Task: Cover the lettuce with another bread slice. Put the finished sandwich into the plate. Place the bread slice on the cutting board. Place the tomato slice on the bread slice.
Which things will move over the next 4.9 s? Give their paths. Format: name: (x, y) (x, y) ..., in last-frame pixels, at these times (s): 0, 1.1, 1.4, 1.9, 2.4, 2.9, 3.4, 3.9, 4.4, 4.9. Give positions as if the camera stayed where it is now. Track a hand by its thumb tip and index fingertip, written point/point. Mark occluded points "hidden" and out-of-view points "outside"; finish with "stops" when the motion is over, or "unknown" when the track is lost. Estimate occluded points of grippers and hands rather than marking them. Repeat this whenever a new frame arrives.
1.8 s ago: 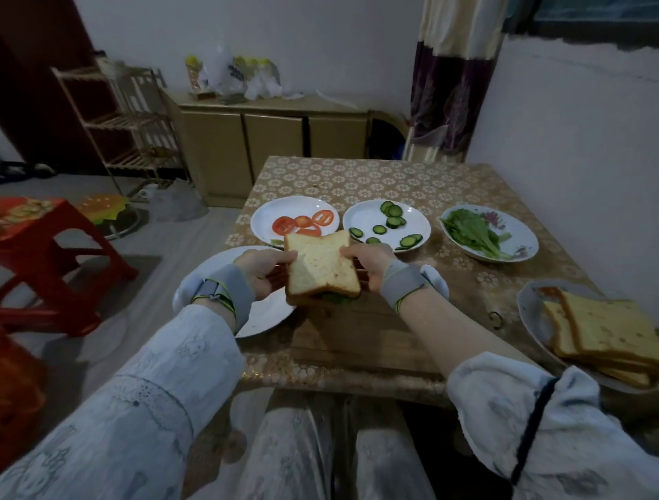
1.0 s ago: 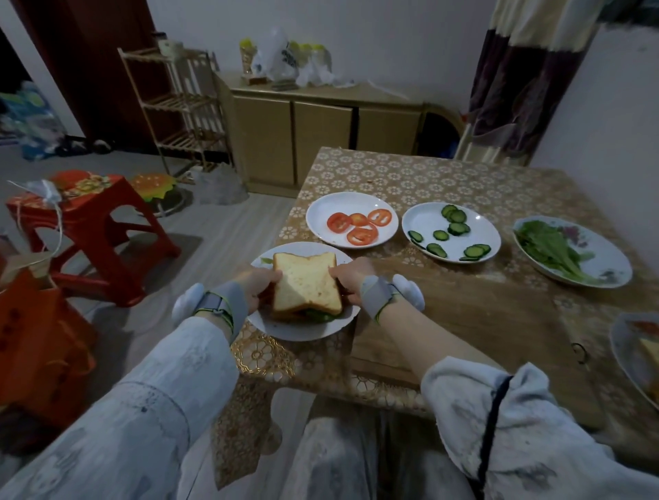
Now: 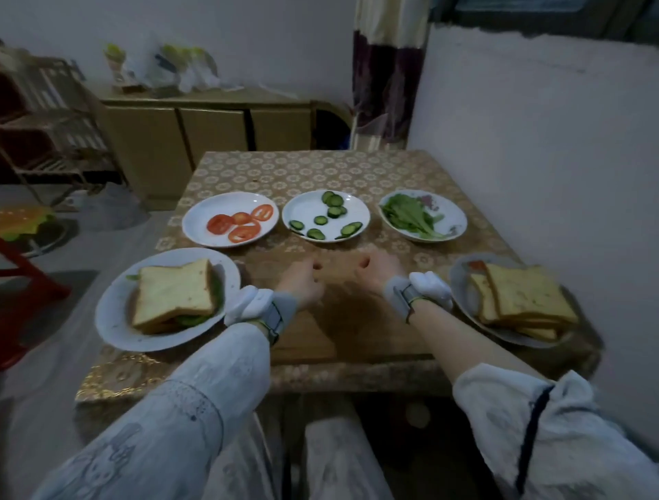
bread slice: (528, 294) (543, 292) (545, 294) (458, 275) (358, 254) (316, 294) (316, 296) stops
left hand: (322, 279)/(323, 265) (379, 292)/(391, 287) (377, 294)/(388, 291) (376, 303)/(391, 291) (332, 269)/(332, 272) (284, 274)/(286, 287) (283, 278)/(286, 289) (228, 224)/(231, 225) (226, 223)/(228, 209) (216, 220)/(215, 221)
right hand: (369, 266)/(373, 274) (502, 277)/(500, 278) (495, 276)/(498, 271) (521, 241)/(513, 247) (368, 223)/(380, 235) (337, 275)/(341, 278) (331, 263)/(338, 284) (267, 219)/(272, 231) (236, 232)/(243, 223) (239, 228)/(241, 226)

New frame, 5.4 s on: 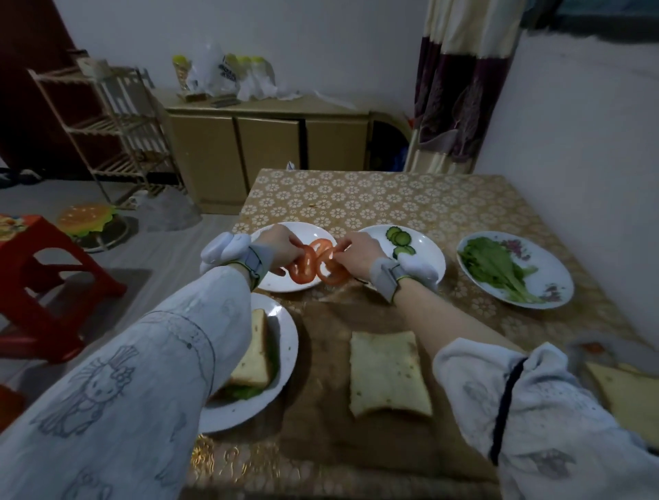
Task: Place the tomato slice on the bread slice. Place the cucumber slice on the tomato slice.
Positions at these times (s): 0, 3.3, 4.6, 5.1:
dark red tomato slice: (303, 265) (368, 376) stops
tomato slice: (332, 268) (398, 357) (393, 347) (398, 350)
small tomato slice: (321, 246) (311, 243) (404, 388) (404, 388)
left hand: (304, 249)/(305, 250) (276, 272)/(277, 266) (340, 336)/(346, 330) (370, 293)/(377, 260)
right hand: (338, 250)/(337, 253) (309, 247)/(310, 251) (400, 347)/(405, 349) (402, 281)/(409, 261)

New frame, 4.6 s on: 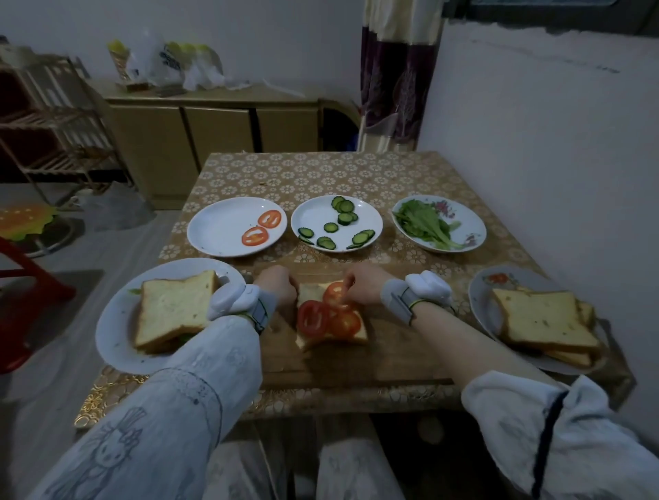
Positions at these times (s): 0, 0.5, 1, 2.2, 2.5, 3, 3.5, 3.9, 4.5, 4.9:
small bunch of cucumber slices: (315, 238) (315, 238) (330, 243) (327, 246) (328, 246) (334, 248) (335, 241) (334, 251) (312, 295) (314, 290)
bunch of cucumber slices: (361, 238) (357, 238) (352, 243) (349, 241) (349, 240) (362, 221) (358, 227) (365, 243) (351, 277) (358, 288)
left hand: (288, 291)/(295, 287) (317, 254)/(322, 226) (324, 256)/(339, 231) (329, 253)/(333, 236) (331, 254)/(331, 240) (336, 253)/(335, 239) (336, 242)/(334, 241) (345, 245)/(332, 256) (336, 278)/(322, 280) (323, 269)/(319, 278)
right hand: (342, 294)/(348, 297) (345, 242)/(352, 226) (341, 239)/(350, 237) (337, 231)/(345, 240) (346, 219)/(360, 237) (367, 200)/(364, 227) (360, 209)/(358, 231) (355, 224)/(358, 239) (345, 268)/(352, 280) (353, 281)/(357, 286)

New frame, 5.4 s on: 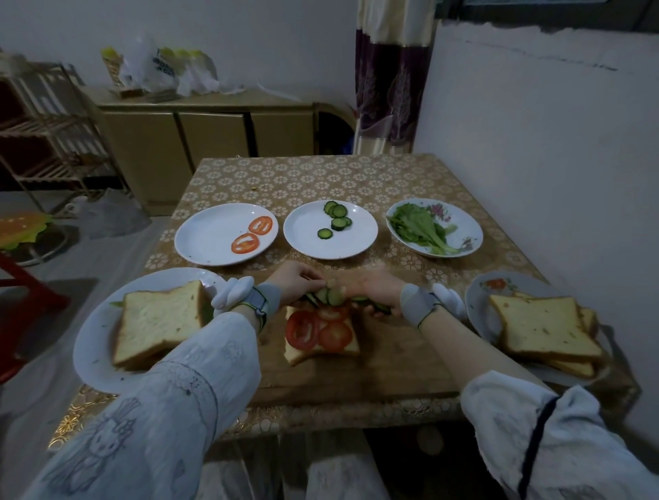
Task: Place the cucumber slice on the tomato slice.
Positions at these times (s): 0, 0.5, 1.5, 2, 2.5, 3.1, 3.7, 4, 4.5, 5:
small bunch of cucumber slices: (316, 297) (311, 298) (305, 298) (318, 300) (301, 306) stops
bunch of cucumber slices: (352, 299) (353, 298) (351, 302) (356, 302) (320, 309) (333, 303) (326, 306) (324, 306) (330, 305) (342, 304)
left hand: (325, 280)/(325, 283) (305, 276)/(305, 278) (281, 288)/(286, 270) (304, 306)/(314, 284) (277, 313)/(282, 293) (277, 324)/(285, 296) (275, 324)/(283, 293) (275, 316)/(275, 297) (313, 298)/(316, 297) (334, 307)/(343, 308)
right hand: (339, 289)/(347, 297) (341, 280)/(359, 287) (340, 287)/(348, 298) (352, 296)/(349, 298) (316, 307)/(318, 303) (337, 294)/(333, 287) (330, 283)/(334, 276) (324, 282)/(329, 281) (335, 273)/(336, 266) (352, 265)/(354, 271)

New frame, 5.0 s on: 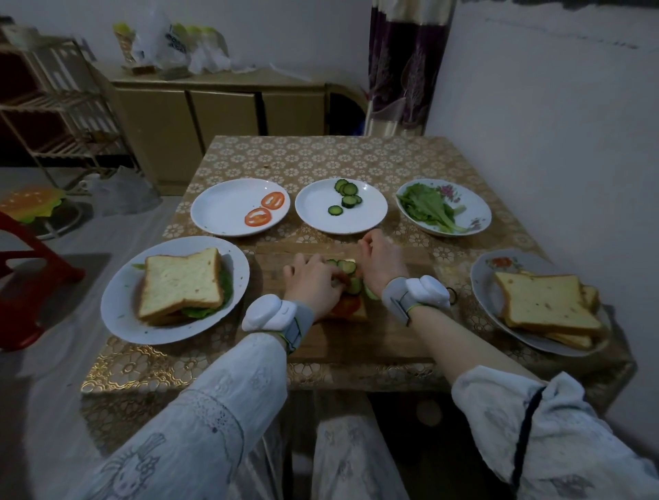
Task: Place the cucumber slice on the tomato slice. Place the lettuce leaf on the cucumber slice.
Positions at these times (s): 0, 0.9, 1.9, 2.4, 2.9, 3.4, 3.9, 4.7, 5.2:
cucumber slice: (335, 210) (335, 210) (337, 208) (333, 211) (324, 221) (326, 247) (314, 286) (314, 301) (310, 304)
cucumber slice: hidden hidden (346, 202) (346, 214) (349, 224) (353, 236) (354, 267) (352, 299) (349, 302)
left hand: (344, 276)/(353, 277) (333, 278)/(327, 290) (339, 208)/(332, 212) (333, 206)/(328, 206) (319, 214)/(320, 213) (325, 231)/(325, 237) (324, 263)/(323, 266) (315, 287)/(312, 287) (382, 223)/(382, 221)
right hand: (363, 237)/(363, 244) (342, 256)/(344, 268) (346, 203)/(348, 202) (347, 213)/(349, 205) (349, 223)/(350, 219) (353, 227)/(347, 224) (353, 259)/(348, 260) (348, 290)/(347, 285) (426, 224)/(425, 232)

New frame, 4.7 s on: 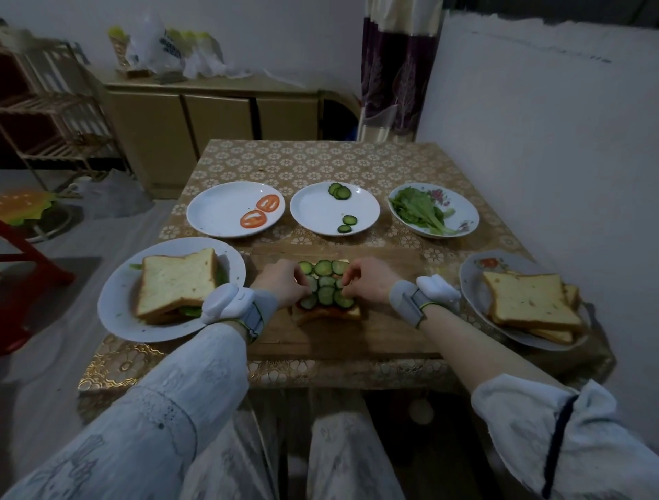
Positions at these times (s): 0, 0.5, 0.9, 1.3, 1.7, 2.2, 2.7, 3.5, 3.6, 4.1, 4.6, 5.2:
light green lettuce leaf: (420, 209) (420, 209) (419, 204) (430, 192) (457, 169) (448, 178) (450, 186) (367, 190) (363, 189) (362, 228) (363, 238) (327, 216)
dark green lettuce leaf: hidden hidden hidden (409, 196) (412, 196) (431, 208) (419, 167) (363, 155) (350, 165) (325, 247) (325, 282) (327, 283)
left hand: (309, 286)/(306, 287) (374, 225)/(374, 223) (406, 212)/(411, 215) (410, 214)/(415, 219) (422, 214)/(434, 205) (428, 203)/(422, 212) (411, 155)/(415, 160) (351, 158)/(341, 141) (335, 161)/(328, 151) (296, 255)/(296, 243) (299, 282)/(315, 271) (316, 225)/(320, 236)
right hand: (342, 289)/(340, 284) (417, 225)/(416, 234) (437, 217)/(438, 222) (453, 205)/(454, 206) (468, 195)/(469, 191) (470, 193)/(475, 194) (461, 192)/(455, 177) (383, 192)/(382, 194) (377, 188)/(377, 192) (360, 229)/(361, 242) (351, 251)/(375, 265) (370, 206)/(360, 201)

